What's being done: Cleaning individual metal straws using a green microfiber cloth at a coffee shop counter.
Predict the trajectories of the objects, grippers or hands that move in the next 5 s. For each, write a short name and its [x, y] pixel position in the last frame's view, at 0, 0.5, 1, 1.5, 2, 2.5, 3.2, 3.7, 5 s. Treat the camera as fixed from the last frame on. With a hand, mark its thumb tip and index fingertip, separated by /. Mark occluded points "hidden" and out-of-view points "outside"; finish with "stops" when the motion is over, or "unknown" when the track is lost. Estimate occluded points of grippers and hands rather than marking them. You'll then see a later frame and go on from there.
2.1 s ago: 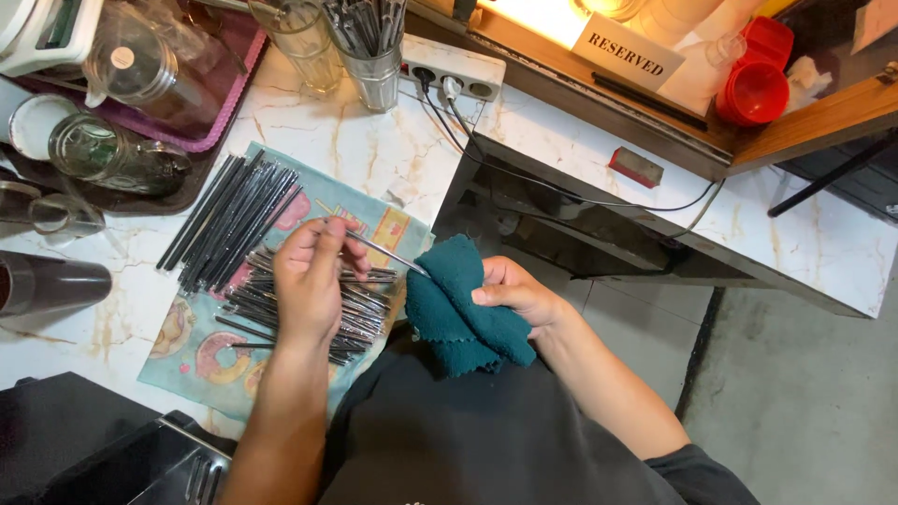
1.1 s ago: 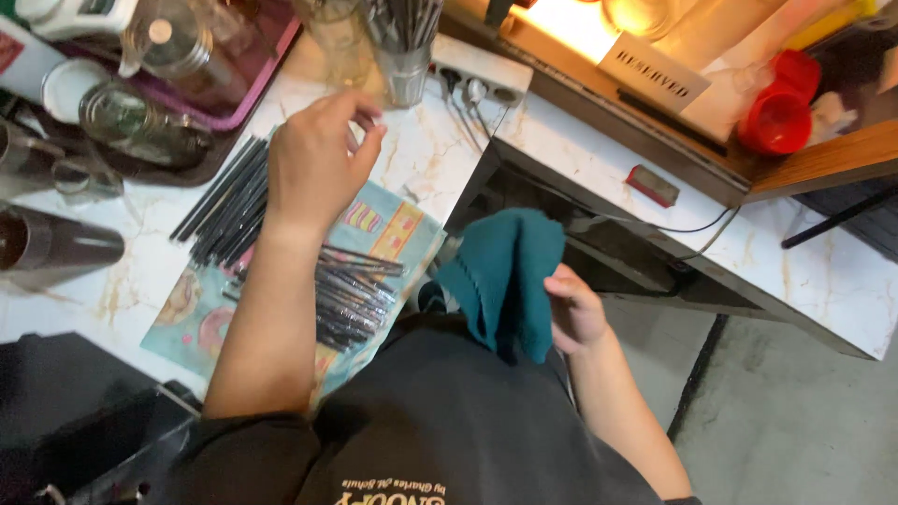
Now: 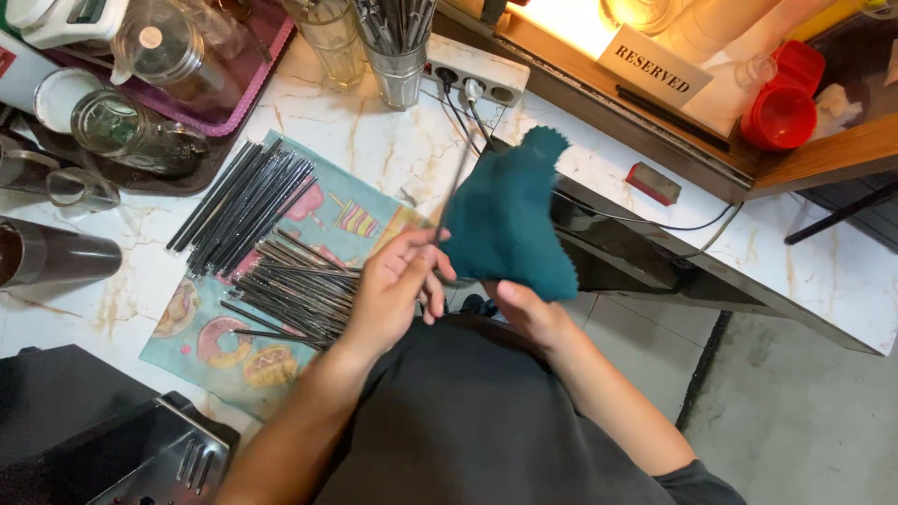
green microfiber cloth: [511, 222] [461, 232] [500, 183] [560, 158] [492, 183] [547, 159] [430, 289] [531, 257] [509, 248]
metal straw: [452, 196] [464, 221] [485, 245] [453, 191] [476, 243] [453, 186] [412, 271] [294, 188] hidden
left hand: [428, 249]/[443, 232] [460, 282]/[467, 297] [477, 298]/[494, 281] [441, 273]/[462, 274] [468, 291]/[479, 304] [439, 268]/[460, 280] [356, 229]/[382, 236] [180, 189]/[210, 193] [332, 274]/[336, 262]
right hand: [517, 278]/[501, 230] [479, 274]/[474, 278] [501, 218]/[495, 214] [577, 199]/[557, 165] [500, 208]/[496, 181] [565, 194]/[541, 162] [462, 300]/[449, 280] [559, 270]/[536, 251] [537, 259]/[523, 239]

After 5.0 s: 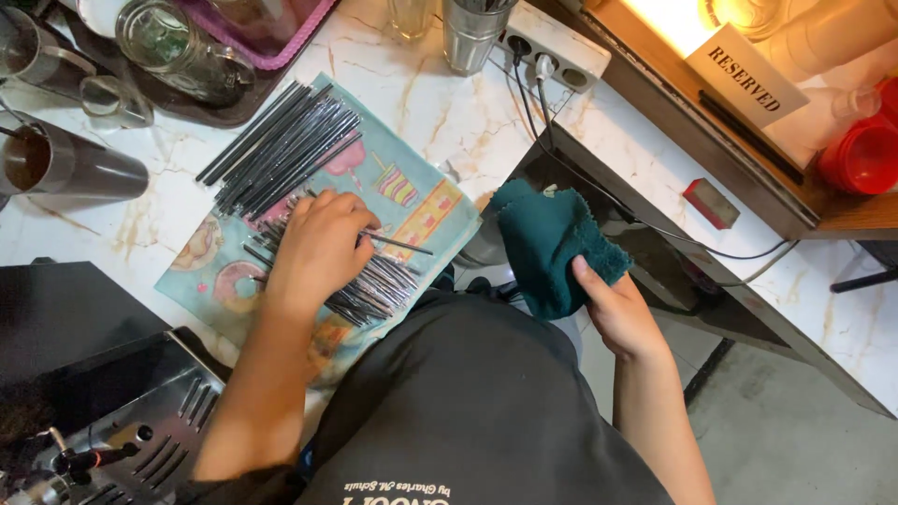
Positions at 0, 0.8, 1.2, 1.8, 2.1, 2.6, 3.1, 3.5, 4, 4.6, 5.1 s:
green microfiber cloth: [550, 245] [551, 246] [545, 241] [613, 257] [606, 279] [570, 260] [508, 284] [529, 269] [634, 230] [515, 274] [695, 207]
metal straw: [382, 240] [399, 208] [420, 170] [439, 165] [462, 170] [546, 189] [569, 233] [572, 232] [505, 231] [571, 223] [538, 218]
left hand: [366, 240]/[371, 229] [392, 214]/[395, 204] [408, 191]/[412, 171] [417, 204]/[439, 199] [432, 225]/[461, 214] [482, 249]/[502, 262] [496, 275]/[515, 290] [495, 272]/[504, 280] [431, 257]/[442, 269] [509, 299]/[506, 283] [468, 263]/[466, 287]
right hand: [579, 263]/[566, 238] [586, 254]/[571, 227] [576, 248]/[562, 221] [684, 262]/[643, 218] [640, 247]/[616, 237] [561, 262]/[535, 244] [512, 285]/[506, 271] [524, 265]/[518, 250] [653, 224]/[625, 202] [527, 271]/[524, 253] [729, 194]/[694, 174]

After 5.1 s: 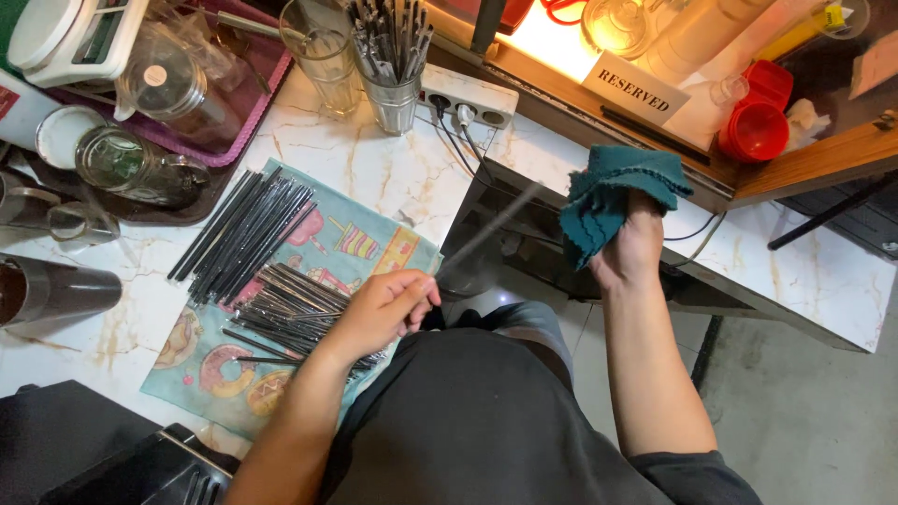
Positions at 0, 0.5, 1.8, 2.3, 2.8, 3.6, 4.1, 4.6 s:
green microfiber cloth: [615, 196] [469, 275] [504, 278] [485, 272] [547, 249] [524, 280] [542, 282] [534, 281]
metal straw: [484, 234] [489, 221] [480, 213] [499, 256] [319, 165] hidden hidden hidden
metal straw: [331, 302] [331, 302] [331, 302] [331, 302] [331, 302] [331, 302] [365, 305] [367, 276]
left hand: [430, 288]/[434, 312] [465, 312]/[471, 283] [428, 247]/[449, 224] [444, 299]/[442, 290] [310, 192]/[310, 181] [377, 57]/[385, 5] [360, 300]/[358, 290] [362, 288]/[364, 275]
right hand: [637, 179]/[607, 169] [480, 276]/[470, 267] [499, 253]/[478, 249] [507, 250]/[494, 239] [571, 225]/[554, 218] [541, 263]/[528, 254] [567, 257]/[536, 247] [560, 259]/[525, 248]

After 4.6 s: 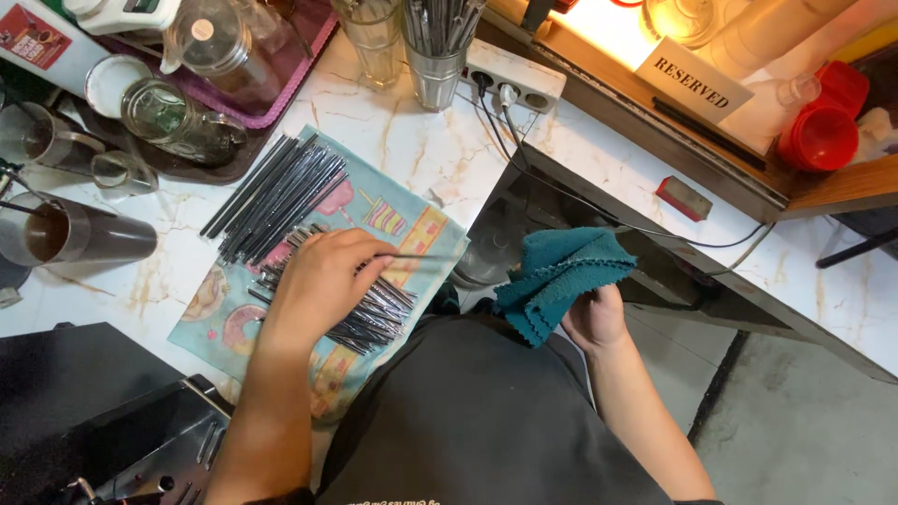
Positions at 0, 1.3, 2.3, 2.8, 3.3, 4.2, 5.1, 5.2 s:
green microfiber cloth: [561, 278] [574, 254] [514, 289] [503, 303] [542, 308] [560, 298] [585, 259] [588, 259]
metal straw: [393, 257] [560, 281] [502, 275] [482, 259] [387, 126] hidden hidden hidden
left hand: [386, 269]/[388, 256] [500, 295]/[514, 300] [464, 253]/[478, 237] [413, 217]/[431, 219] [269, 116]/[281, 115] [394, 154]/[394, 143] [325, 285]/[338, 264] [334, 288]/[346, 266]
right hand: [590, 258]/[554, 244] [538, 254]/[541, 239] [518, 280]/[503, 270] [498, 285]/[482, 292] [535, 302]/[521, 303] [572, 281]/[556, 272] [566, 222]/[544, 220] [571, 228]/[548, 226]

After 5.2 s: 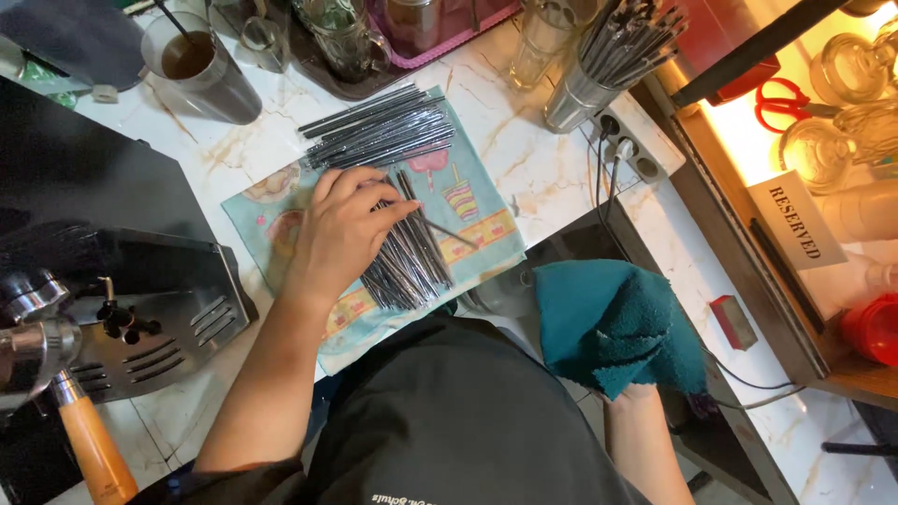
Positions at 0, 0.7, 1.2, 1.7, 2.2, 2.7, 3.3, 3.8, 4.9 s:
green microfiber cloth: [615, 325] [544, 326] [452, 392] [420, 352] [412, 383] [444, 334] [489, 245] [489, 302] [511, 298]
metal straw: [432, 224] [550, 298] [468, 342] [400, 422] [391, 336] [447, 297] [462, 329] [438, 306] [446, 302]
left hand: [395, 219]/[417, 205] [497, 341]/[504, 353] [449, 435]/[453, 427] [378, 493]/[398, 474] [396, 407]/[413, 419] [449, 378]/[455, 382] [442, 400]/[451, 421] [452, 380]/[475, 391] [460, 393]/[473, 395]
right hand: [613, 289]/[593, 278] [536, 352]/[515, 327] [460, 388]/[449, 381] [429, 347]/[416, 347] [424, 375]/[405, 376] [453, 327]/[443, 336] [510, 224]/[479, 226] [506, 273]/[455, 275] [513, 271]/[477, 260]

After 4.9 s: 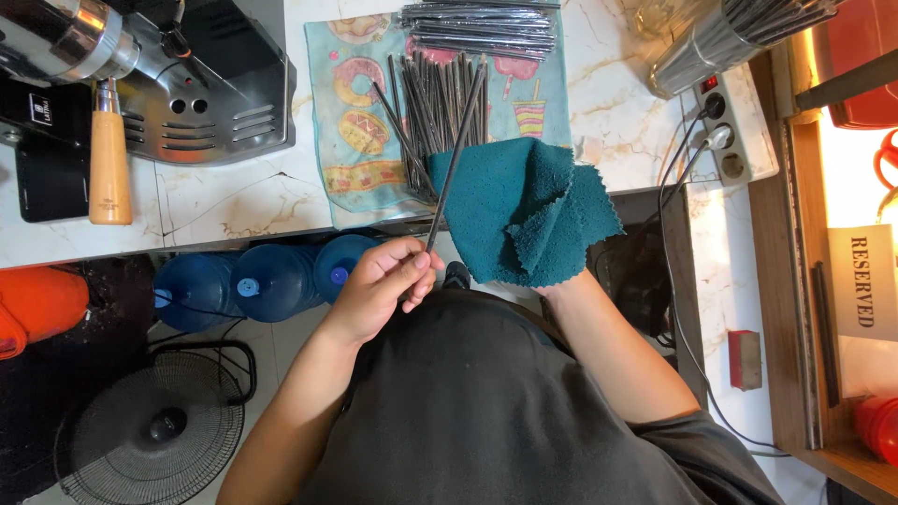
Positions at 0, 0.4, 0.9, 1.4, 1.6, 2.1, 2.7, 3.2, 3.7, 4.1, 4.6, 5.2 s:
green microfiber cloth: [526, 210] [522, 209] [499, 214] [497, 197] [568, 160] [598, 225] [581, 241] [555, 237] [523, 231] [532, 234] [500, 240] [526, 196]
metal straw: [455, 161] [459, 163] [461, 172] [474, 219] [471, 214] outside hidden hidden hidden hidden hidden hidden
metal straw: hidden hidden hidden hidden hidden hidden hidden hidden hidden hidden [456, 235] [470, 222]
left hand: [423, 258]/[436, 271] [425, 261]/[434, 270] [427, 261]/[432, 269] [440, 269]/[425, 281] [420, 265]/[415, 273] [530, 12]/outside outside [467, 145]/[476, 140] [452, 157]/[463, 152] [453, 156]/[476, 133] [441, 249]/[437, 218] [414, 257]/[431, 268]
right hand: [542, 178]/[512, 157] [540, 164]/[492, 155] [509, 185]/[478, 164] [510, 187]/[504, 181] [579, 152]/[572, 142] [614, 215]/[608, 204] [602, 243]/[595, 228] [596, 226]/[566, 219] [553, 219]/[531, 213] [570, 213]/[536, 205] [510, 255]/[510, 228] [544, 190]/[521, 186]

